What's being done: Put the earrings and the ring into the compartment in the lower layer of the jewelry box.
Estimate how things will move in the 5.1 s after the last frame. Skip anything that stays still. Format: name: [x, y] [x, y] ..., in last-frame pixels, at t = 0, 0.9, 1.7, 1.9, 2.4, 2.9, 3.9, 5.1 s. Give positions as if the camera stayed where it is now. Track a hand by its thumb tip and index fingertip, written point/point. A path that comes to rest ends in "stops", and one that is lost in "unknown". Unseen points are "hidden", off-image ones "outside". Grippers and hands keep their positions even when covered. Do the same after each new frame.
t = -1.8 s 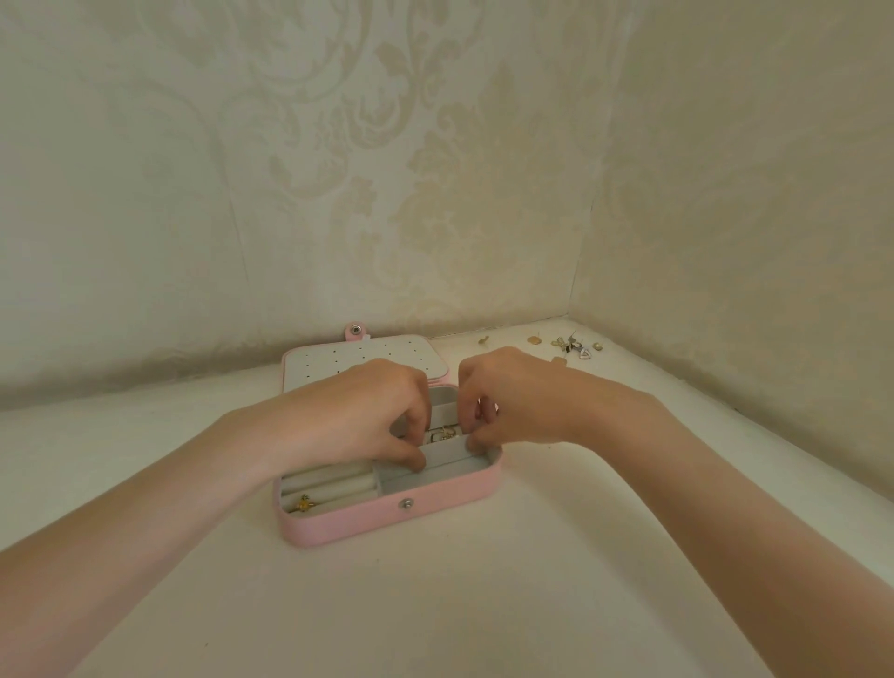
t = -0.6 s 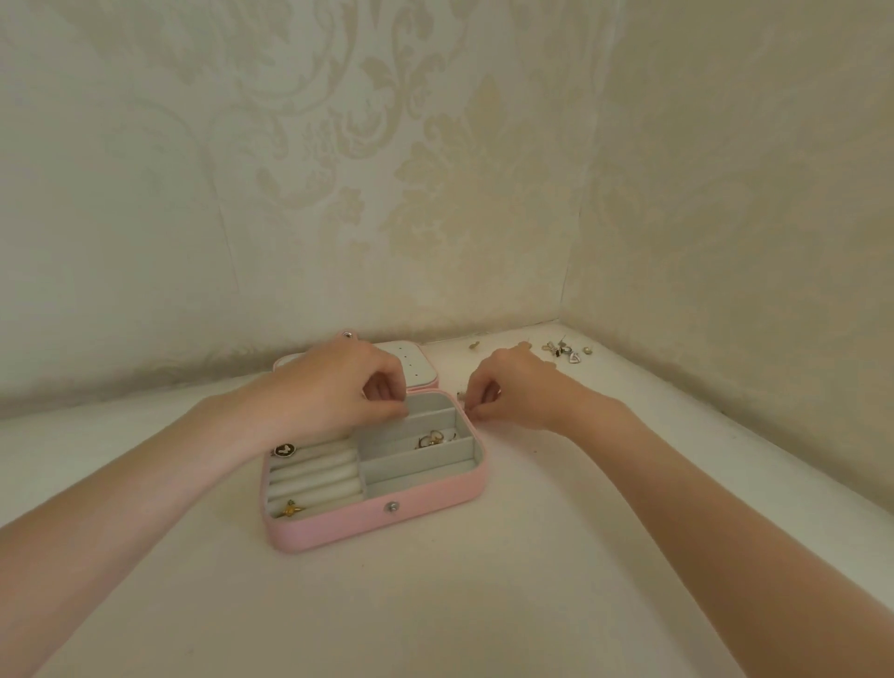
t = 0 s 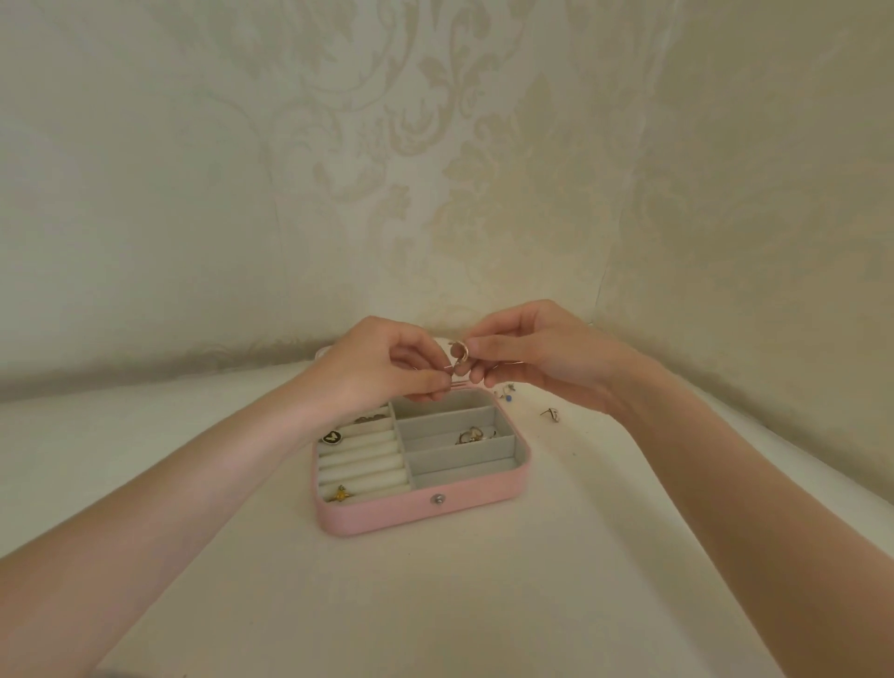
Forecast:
beaded silver ring: [458, 351] [378, 421] [404, 478] [408, 479] [404, 477] stops
silver heart earring: [550, 414] [550, 414] [550, 414] [550, 414] [550, 414] [550, 414] [335, 458] [327, 461]
left hand: [447, 385]/[449, 376] [376, 426]/[382, 403] [394, 458]/[402, 457] [384, 462]/[398, 463] [376, 461]/[377, 471] [411, 439]/[419, 434] [324, 430]/[339, 418] [322, 431]/[340, 417]
right hand: [464, 353]/[454, 356] [370, 439]/[390, 450] [400, 461]/[400, 463] [400, 468]/[403, 466] [391, 428]/[391, 444] [552, 358]/[536, 364] [334, 461]/[339, 456] [333, 450]/[336, 458]

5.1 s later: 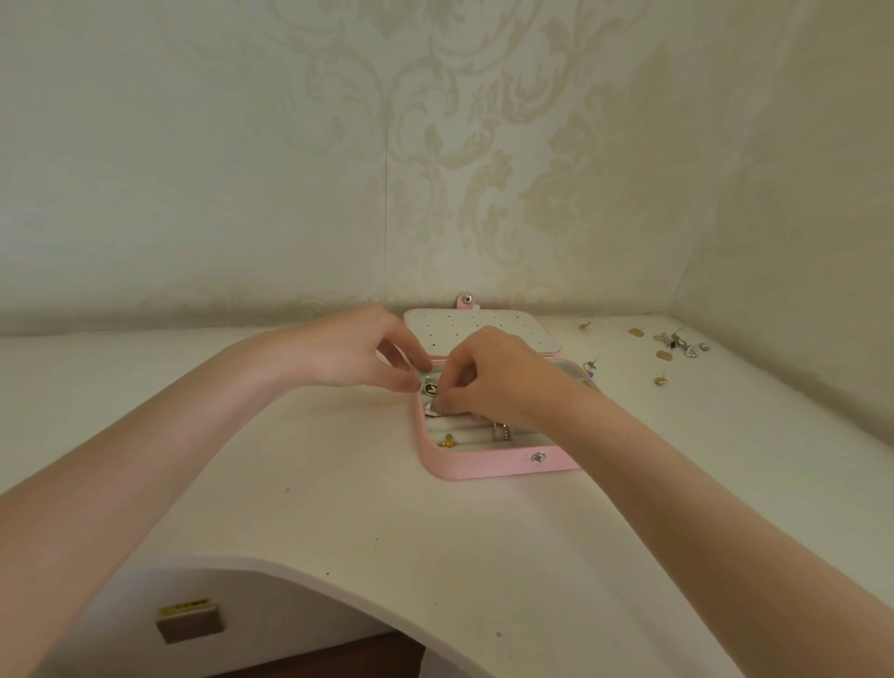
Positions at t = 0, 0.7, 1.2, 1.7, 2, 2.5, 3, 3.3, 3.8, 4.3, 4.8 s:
blue beaded earring: [590, 369] [582, 372] [568, 369] [569, 401] stops
round black and gold earring: [584, 326] [584, 326] [584, 326] [584, 326] [586, 323] [538, 320] [474, 360] [470, 382] [454, 390] stops
left hand: [421, 384]/[435, 373] [511, 352]/[527, 361] [536, 349]/[555, 355] [544, 347]/[557, 353] [548, 345]/[561, 350] [536, 321]/[543, 310] [471, 361]/[477, 329] [426, 374]/[440, 366] [440, 383]/[445, 373] [445, 394]/[441, 387] [446, 391]/[444, 388]
right hand: [432, 401]/[438, 408] [587, 371]/[571, 371] [572, 372]/[569, 373] [607, 327]/[576, 315] [589, 320]/[581, 325] [530, 318]/[542, 327] [481, 369]/[472, 355] [468, 377]/[463, 378] [448, 379]/[445, 387] [448, 378]/[444, 384] [447, 391]/[440, 386]

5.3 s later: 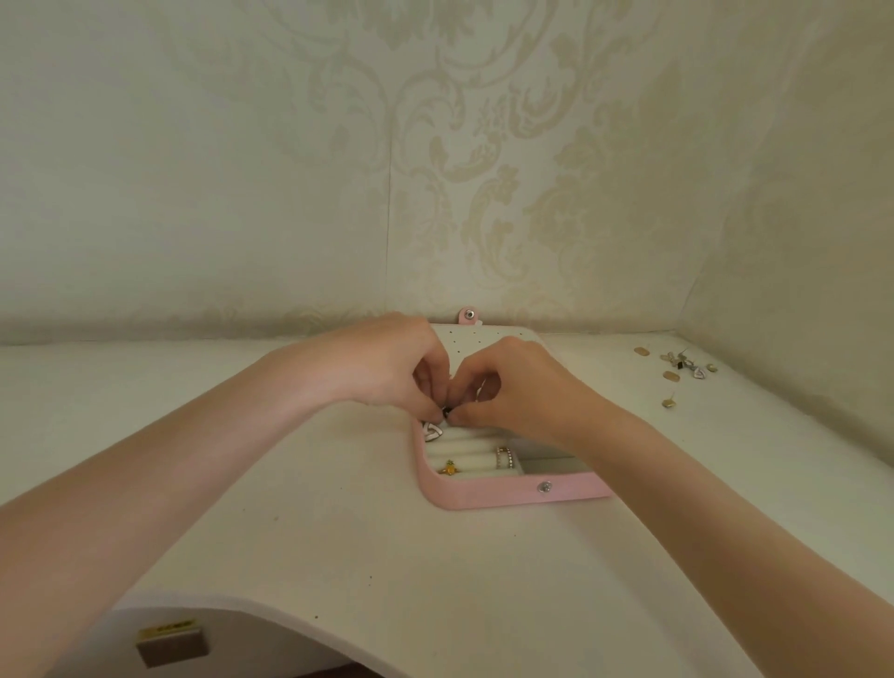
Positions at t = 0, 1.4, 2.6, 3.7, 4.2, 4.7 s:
small black square stud: [669, 404] [530, 353] [478, 413] stops
left hand: [444, 421]/[445, 409] [531, 360]/[532, 357] [457, 406]/[463, 405] [583, 360]/[594, 370] [605, 370]/[611, 383] [615, 366]/[635, 373]
right hand: [444, 417]/[442, 408] [529, 358]/[535, 352] [478, 403]/[463, 402] [658, 327]/[643, 324] [635, 360]/[611, 350] [640, 368]/[633, 373]

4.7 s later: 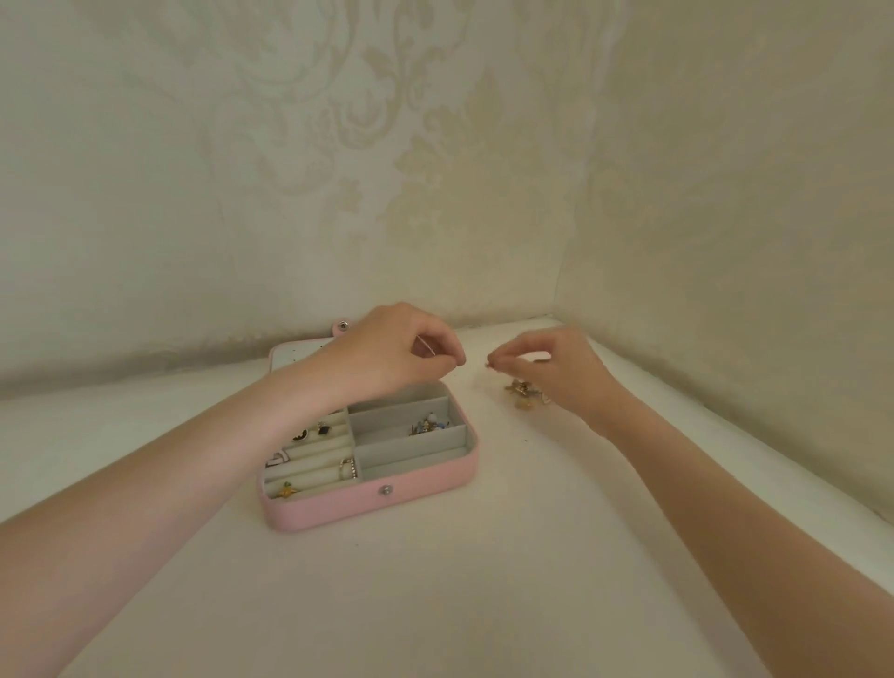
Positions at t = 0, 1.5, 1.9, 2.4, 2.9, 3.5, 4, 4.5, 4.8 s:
black clover earring: [490, 363] [275, 478] [271, 471] [280, 458] [277, 466] stops
left hand: [456, 364]/[471, 368] [278, 473]/[268, 465] [272, 456]/[265, 453] [264, 446]/[259, 448] [272, 450]/[265, 451] [274, 440]/[268, 447] [287, 446]/[276, 443] stops
right hand: [493, 360]/[487, 365] [284, 462]/[275, 468] [288, 464]/[274, 461] [290, 450]/[281, 457] [283, 451]/[279, 456] [287, 453]/[286, 463] [280, 462]/[280, 466] [276, 456]/[282, 453] [281, 457]/[281, 453]

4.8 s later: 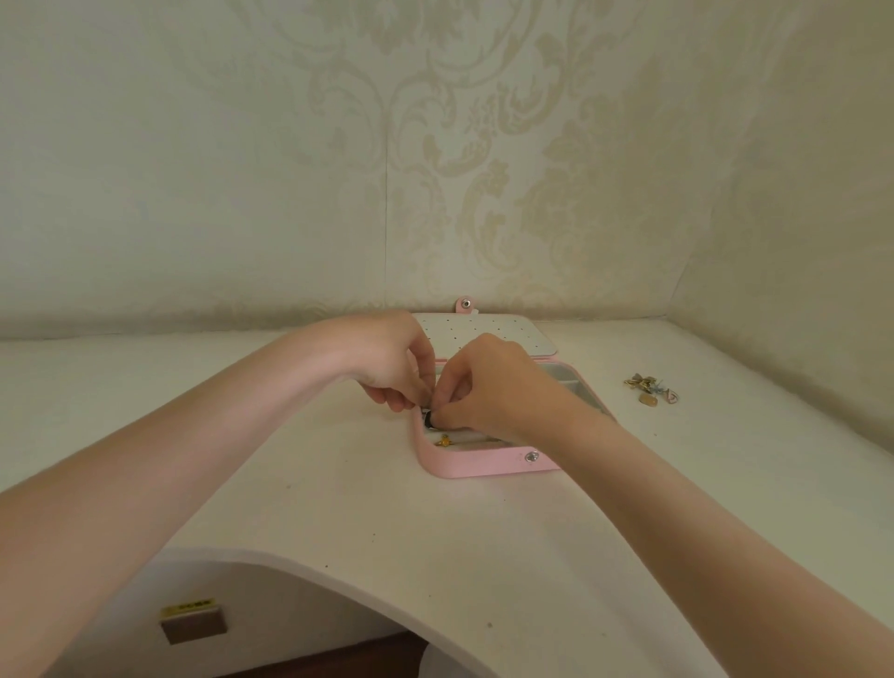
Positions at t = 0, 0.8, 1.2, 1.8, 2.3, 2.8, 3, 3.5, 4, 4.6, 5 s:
black clover earring: [648, 400] [648, 400] [646, 403] [490, 378] [459, 419] stops
small pale metal earring: hidden hidden hidden hidden hidden hidden hidden hidden [624, 374] [592, 340] [559, 345]
left hand: [432, 401]/[431, 396] [488, 355]/[484, 364] [520, 357]/[522, 368] [470, 345]/[474, 345] [441, 412]/[447, 408] [437, 415]/[444, 411] [438, 416]/[446, 412] [528, 378]/[533, 383] [556, 380]/[558, 386] [582, 339]/[596, 328] [551, 344]/[560, 334]
right hand: [434, 409]/[431, 406] [638, 361]/[620, 364] [648, 396]/[647, 394] [482, 369]/[480, 372] [455, 405]/[452, 410] [451, 398]/[440, 405] [450, 400]/[440, 401] [632, 355]/[610, 347] [629, 377]/[626, 376] [592, 343]/[588, 352] [563, 343]/[557, 345]

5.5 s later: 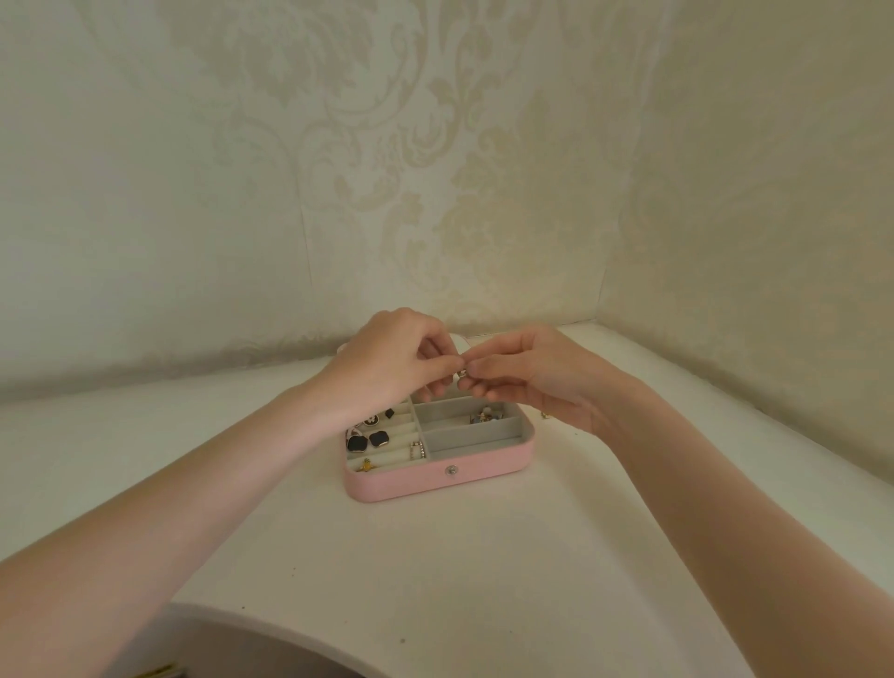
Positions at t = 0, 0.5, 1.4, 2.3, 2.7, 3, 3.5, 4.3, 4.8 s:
small pale metal earring: [462, 372] [460, 360] [432, 396] [390, 420] [395, 434] [387, 449] [395, 452] stops
left hand: [463, 362]/[461, 371] [454, 355]/[458, 369] [423, 392]/[440, 388] [386, 410]/[378, 410] [386, 437]/[379, 428] [385, 441]/[387, 434] [377, 423]/[381, 418] [389, 454]/[389, 455] [393, 428]/[390, 432]
right hand: [464, 372]/[450, 368] [461, 357]/[458, 368] [433, 394]/[443, 404] [394, 429]/[386, 419] [397, 438]/[392, 430] [394, 454]/[383, 451] [404, 445]/[393, 445] [392, 443]/[390, 445] [414, 390]/[410, 394]

